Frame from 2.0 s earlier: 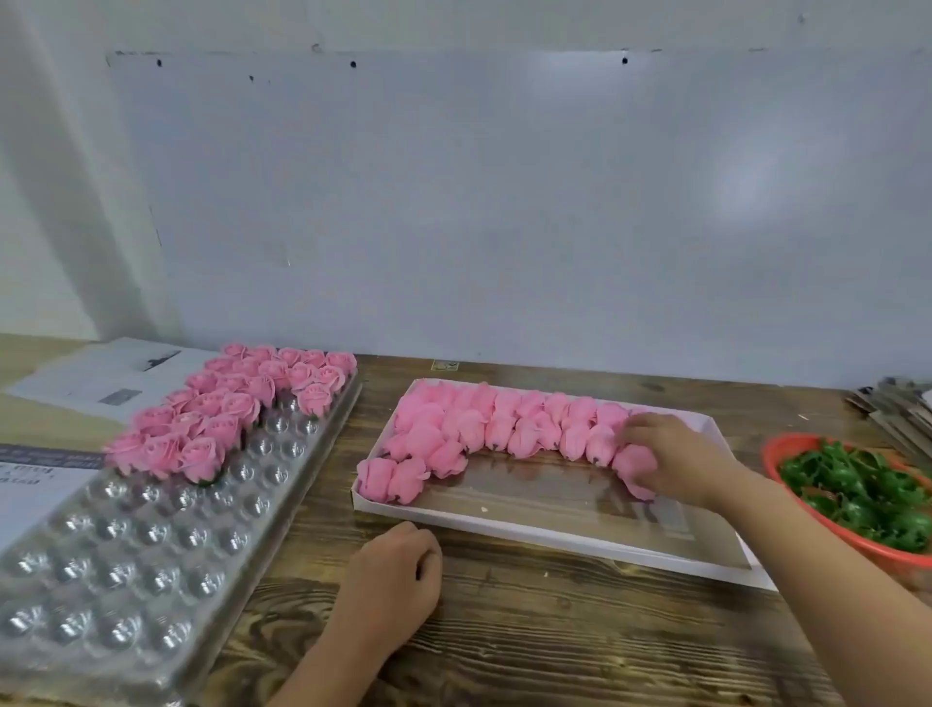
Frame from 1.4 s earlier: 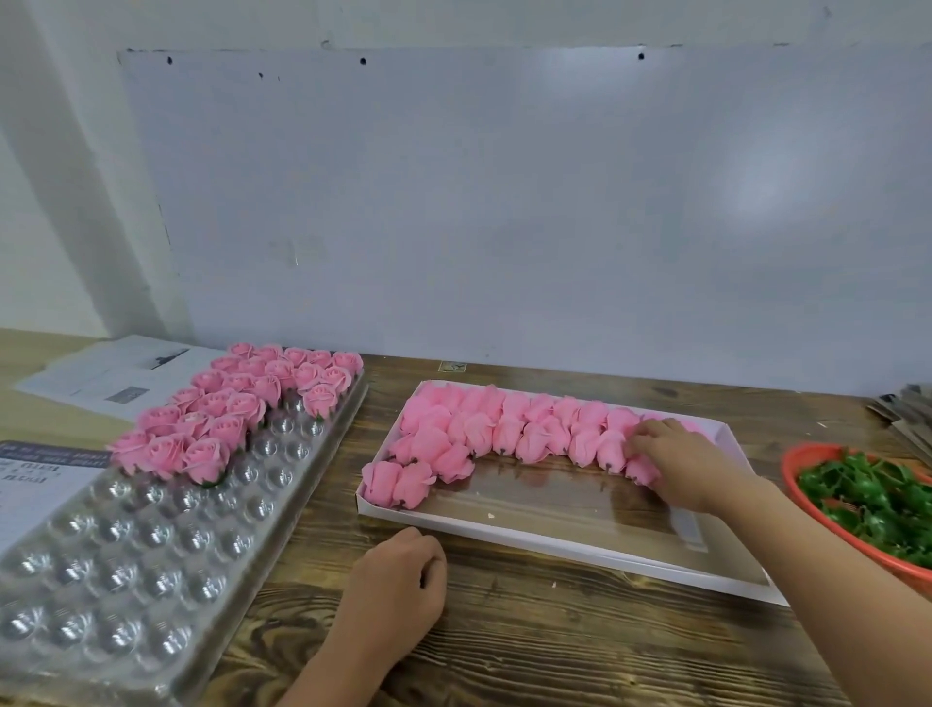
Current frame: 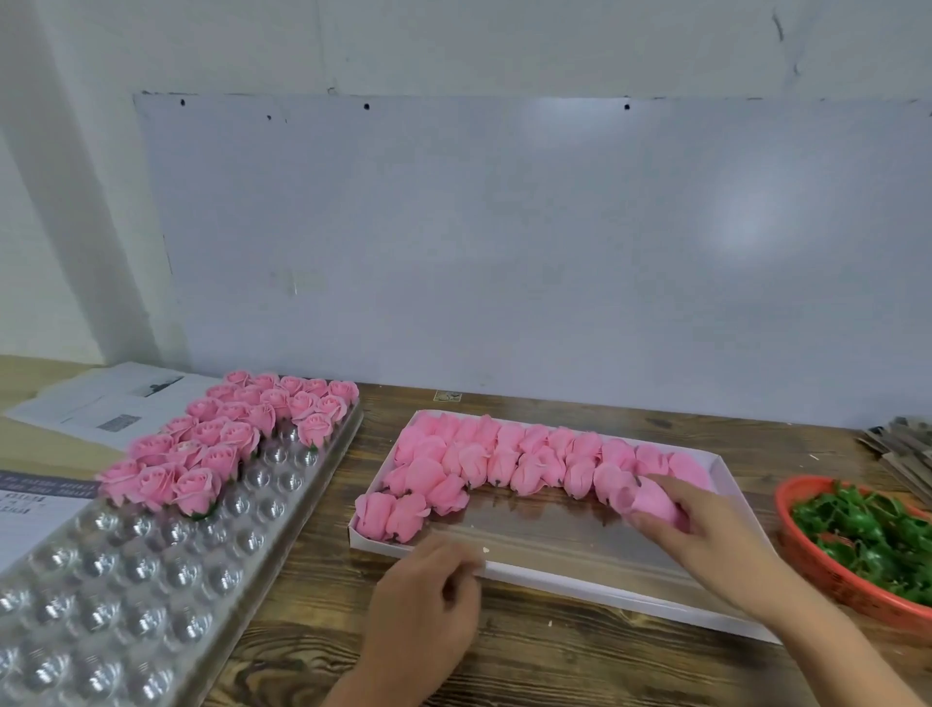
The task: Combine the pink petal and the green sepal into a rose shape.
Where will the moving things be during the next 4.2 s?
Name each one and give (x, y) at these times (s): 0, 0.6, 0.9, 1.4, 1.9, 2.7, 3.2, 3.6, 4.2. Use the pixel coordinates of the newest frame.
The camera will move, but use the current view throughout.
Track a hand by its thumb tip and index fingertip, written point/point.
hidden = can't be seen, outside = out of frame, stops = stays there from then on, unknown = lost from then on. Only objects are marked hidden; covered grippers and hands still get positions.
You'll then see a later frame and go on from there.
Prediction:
pink rose bud: (648, 503) (572, 525) (553, 525) (548, 537) (578, 551) (590, 597) (583, 631) (548, 569) (539, 539)
left hand: (467, 580)/(492, 573) (621, 533)/(607, 480) (595, 526)/(594, 505) (596, 528)/(601, 519) (622, 571)/(613, 504) (584, 529)/(608, 599) (641, 628)/(645, 615) (593, 544)/(601, 553) (558, 494)/(558, 517)
right hand: (627, 516)/(619, 499) (568, 557)/(563, 510) (565, 568)/(557, 523) (551, 575)/(540, 523) (591, 556)/(544, 522) (595, 590)/(570, 535) (583, 622)/(557, 530) (591, 539)/(598, 504) (541, 566)/(548, 545)

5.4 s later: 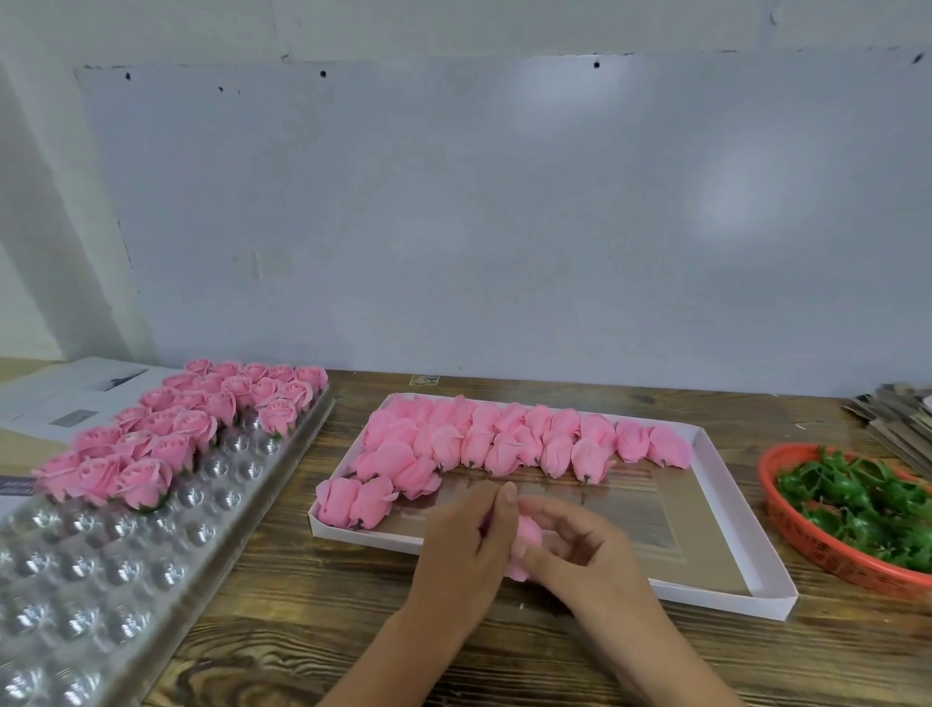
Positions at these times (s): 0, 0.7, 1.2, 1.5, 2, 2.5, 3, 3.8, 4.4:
pink rose bud: (521, 542) (521, 533) (501, 525) (492, 522) (492, 520) (489, 518) (487, 518) (487, 516) (478, 512)
left hand: (507, 483)/(506, 532) (500, 472)/(513, 526) (469, 468)/(481, 527) (457, 466)/(464, 524) (455, 465)/(465, 522) (447, 463)/(459, 519) (446, 463)/(458, 517) (446, 462)/(459, 521) (441, 471)/(470, 505)
right hand: (508, 550)/(507, 506) (494, 559)/(508, 504) (583, 490)/(579, 467) (861, 508)/(837, 490) (813, 521)/(804, 529) (879, 507)/(845, 475) (885, 518)/(880, 506) (899, 453)/(927, 501) (513, 510)/(520, 466)

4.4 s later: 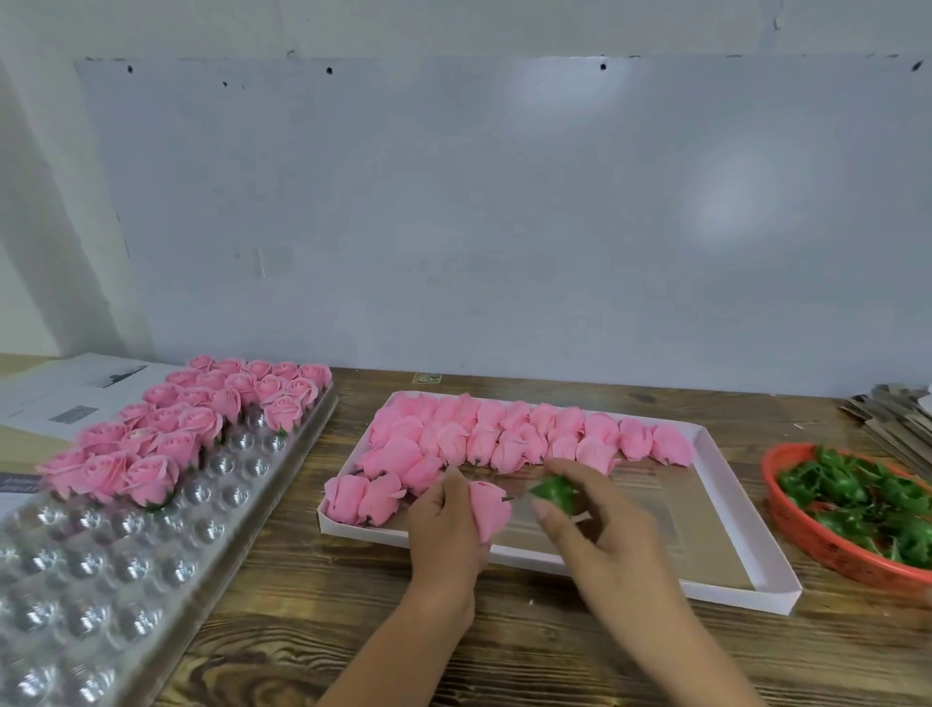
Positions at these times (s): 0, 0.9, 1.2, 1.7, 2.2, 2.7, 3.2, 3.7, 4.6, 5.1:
pink rose bud: (488, 509) (496, 522) (494, 518) (503, 521) (510, 529) (518, 541) (525, 545) (521, 540) (539, 510) (535, 506)
green sepal: (555, 494) (511, 507) (510, 511) (522, 512) (529, 521) (537, 538) (549, 542) (541, 539) (566, 511) (557, 512)
left hand: (451, 469)/(480, 502) (482, 482)/(508, 510) (464, 469)/(496, 510) (469, 469)/(482, 522) (478, 472)/(490, 525) (495, 482)/(500, 534) (506, 485)/(509, 537) (496, 481)/(506, 530) (533, 501)/(537, 480) (532, 497)/(529, 485)
right hand: (528, 506)/(535, 463) (503, 523)/(502, 480) (502, 527)/(500, 485) (519, 536)/(522, 503) (520, 537)/(523, 507) (519, 544)/(526, 538) (522, 531)/(539, 542) (515, 548)/(524, 487) (549, 525)/(552, 485) (569, 518)/(560, 500)

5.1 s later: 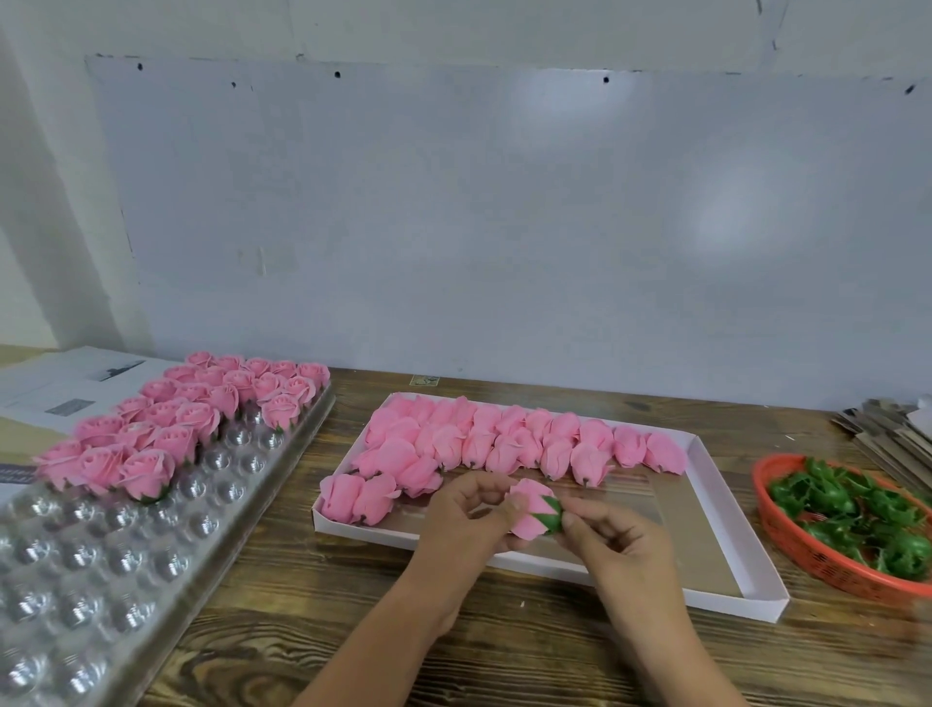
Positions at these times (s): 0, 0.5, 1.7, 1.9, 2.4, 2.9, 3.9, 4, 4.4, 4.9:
pink rose bud: (529, 509) (519, 514) (502, 529) (522, 543) (535, 521) (529, 525) (560, 490) (559, 492) (542, 479) (535, 491)
green sepal: (550, 515) hidden hidden (535, 557) hidden hidden (544, 517) (542, 517) (548, 508) (553, 519)
left hand: (526, 500)/(523, 487) (573, 532)/(558, 484) (557, 510)/(567, 526) (541, 482)/(551, 483) (581, 536)/(574, 501) (577, 541)/(577, 513) (559, 523)/(559, 483) (558, 521)/(559, 486) (547, 509)/(546, 477) (553, 522)/(546, 476)
right hand: (562, 522)/(553, 503) (522, 540)/(505, 523) (502, 575)/(488, 566) (501, 565)/(487, 531) (507, 560)/(504, 543) (514, 565)/(502, 561) (548, 519)/(526, 521) (545, 525)/(530, 535) (562, 513)/(528, 493) (559, 510)/(535, 492)

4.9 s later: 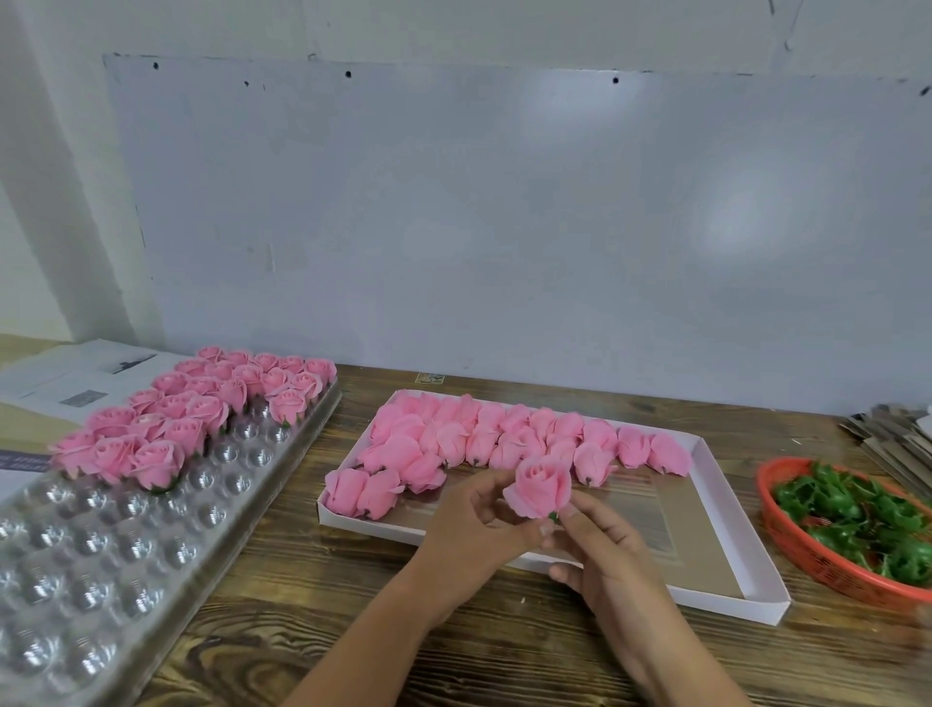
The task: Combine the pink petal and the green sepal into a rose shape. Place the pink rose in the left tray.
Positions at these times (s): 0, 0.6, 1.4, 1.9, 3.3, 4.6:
pink rose bud: (537, 488) (255, 363) (252, 390) (265, 390) (265, 389) (260, 397)
left hand: (555, 519)/(549, 474) (283, 381)/(262, 370) (259, 418)/(249, 431) (262, 420)/(255, 427) (255, 413)/(247, 411) (550, 535)/(515, 578)
right hand: (560, 508)/(537, 489) (545, 529)/(526, 508) (545, 533)/(527, 513) (544, 538)/(526, 515) (541, 537)/(523, 515) (583, 518)/(574, 508)

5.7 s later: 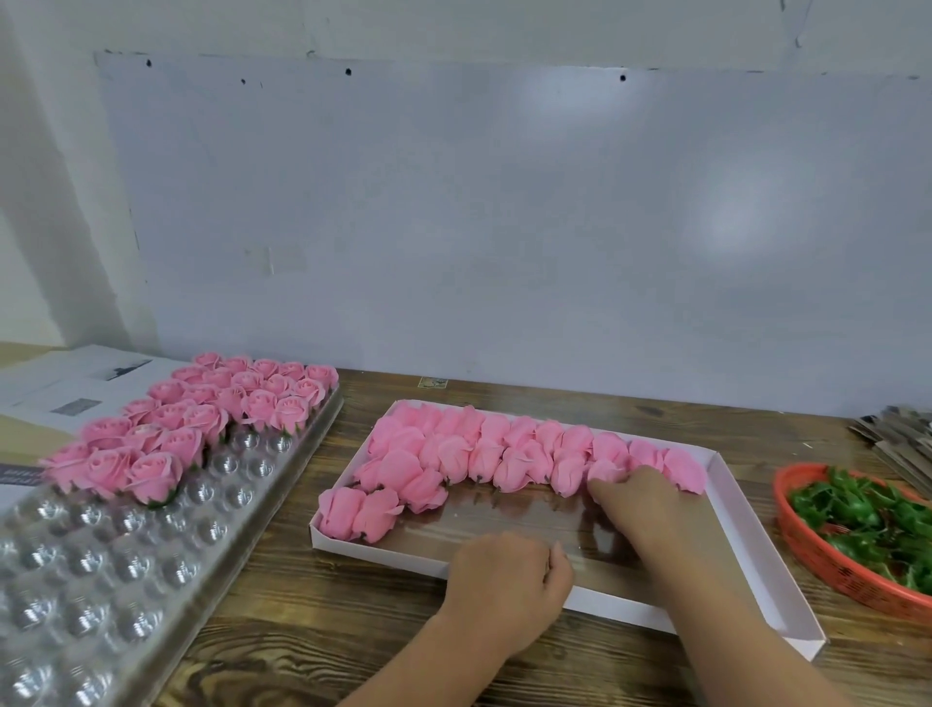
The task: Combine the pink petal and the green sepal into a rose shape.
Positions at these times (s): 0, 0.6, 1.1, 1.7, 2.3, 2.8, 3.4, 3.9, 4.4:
pink rose bud: (604, 474) (568, 492) (521, 511) (514, 512) (522, 515) (549, 526) (558, 526) (556, 525) (566, 524)
left hand: (556, 556)/(522, 595) (597, 506)/(594, 505) (585, 512)/(594, 503) (562, 492)/(575, 512) (575, 486)/(562, 508) (583, 532)/(569, 503) (568, 531)/(566, 498) (567, 527)/(567, 500) (559, 525)/(563, 498)
right hand: (606, 474)/(606, 489) (572, 513)/(558, 505) (535, 537)/(507, 516) (519, 525)/(499, 533) (547, 517)/(507, 514) (565, 506)/(546, 520) (570, 509)/(556, 500) (566, 511)/(556, 500) (594, 493)/(567, 501)

